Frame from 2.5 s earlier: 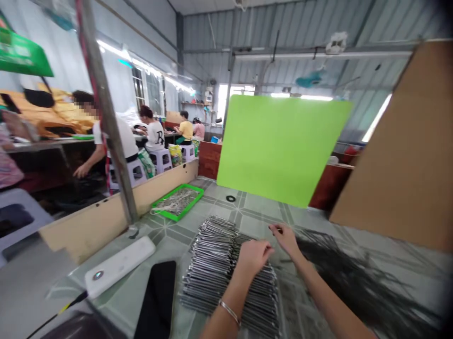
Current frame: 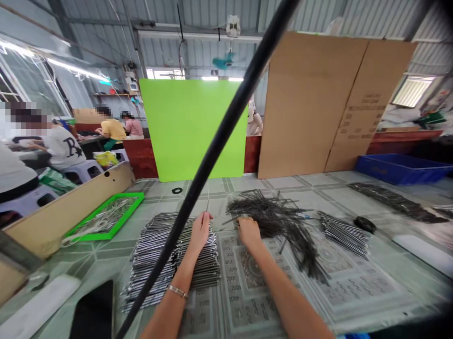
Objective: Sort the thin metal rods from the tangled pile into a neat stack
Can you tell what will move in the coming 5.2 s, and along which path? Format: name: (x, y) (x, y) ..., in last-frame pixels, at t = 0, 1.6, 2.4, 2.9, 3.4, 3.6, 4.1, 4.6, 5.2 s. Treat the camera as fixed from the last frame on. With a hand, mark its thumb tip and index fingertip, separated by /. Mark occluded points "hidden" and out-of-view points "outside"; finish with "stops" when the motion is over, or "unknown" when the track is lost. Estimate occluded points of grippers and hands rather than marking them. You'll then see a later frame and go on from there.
thin silver metal rod: (207, 209) (209, 212) (210, 222) hidden hidden hidden hidden hidden hidden
thin black strip: (231, 220) (222, 225) (218, 225) hidden hidden hidden hidden hidden hidden
right hand: (241, 226)/(238, 224) (216, 226)/(214, 225) (212, 233)/(215, 223) (208, 237)/(209, 234) (230, 228)/(233, 220) (236, 226)/(234, 225) (238, 222)/(234, 216) (244, 213)/(239, 208) (244, 211)/(243, 205)

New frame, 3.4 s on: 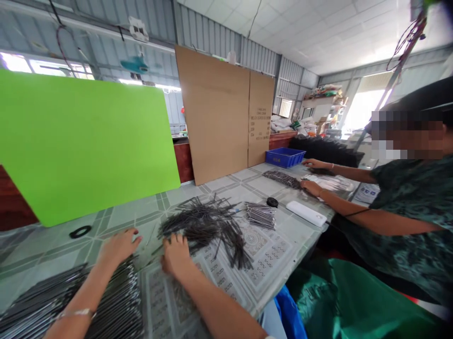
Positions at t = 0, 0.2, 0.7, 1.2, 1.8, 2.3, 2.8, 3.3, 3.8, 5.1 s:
thin silver metal rod: hidden hidden hidden hidden hidden (140, 223) (127, 250) (124, 259) (119, 259) (129, 253)
thin black strip: hidden hidden hidden hidden hidden hidden (150, 240) (148, 248) (147, 248) (142, 252)
right hand: (159, 256)/(163, 243) (168, 249)/(167, 248) (167, 244)/(163, 238) (172, 231)/(166, 227) (173, 228)/(171, 222) (157, 253)/(155, 250) (154, 244)/(146, 244) (148, 249)/(143, 250) (147, 250)/(143, 250) (134, 265)/(134, 250)

